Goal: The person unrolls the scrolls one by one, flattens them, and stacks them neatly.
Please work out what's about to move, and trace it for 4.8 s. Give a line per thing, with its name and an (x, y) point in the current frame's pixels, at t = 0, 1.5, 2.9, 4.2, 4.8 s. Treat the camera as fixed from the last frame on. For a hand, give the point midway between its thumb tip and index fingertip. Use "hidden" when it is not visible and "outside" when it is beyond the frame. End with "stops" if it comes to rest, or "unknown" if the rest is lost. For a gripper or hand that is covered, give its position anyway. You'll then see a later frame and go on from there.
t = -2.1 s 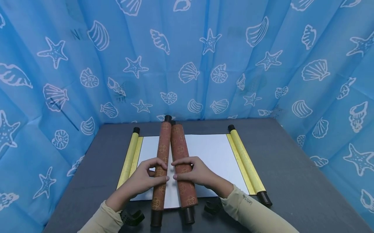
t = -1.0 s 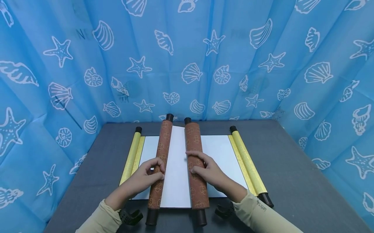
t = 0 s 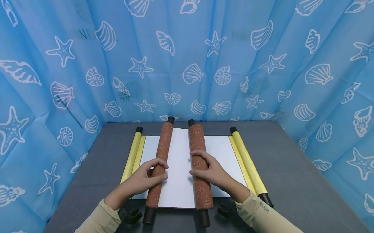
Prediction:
reddish-brown patterned scroll: (179, 165) (182, 167) (183, 167) (185, 170) (187, 169)
left hand: (171, 172) (169, 173) (163, 170) (156, 177) (154, 177)
right hand: (194, 162) (204, 164) (210, 160) (219, 162) (225, 159)

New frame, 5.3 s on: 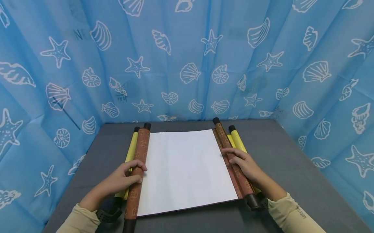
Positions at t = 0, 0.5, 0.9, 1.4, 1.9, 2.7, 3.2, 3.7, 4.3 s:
reddish-brown patterned scroll: (185, 168) (184, 167) (185, 168) (185, 169) (187, 169) (189, 169) (190, 168) (192, 168) (196, 166)
left hand: (148, 174) (147, 174) (145, 171) (144, 176) (142, 174) (142, 178) (138, 172) stops
right hand: (230, 155) (231, 157) (235, 156) (234, 160) (239, 158) (246, 157) (255, 153) (258, 152) (264, 150)

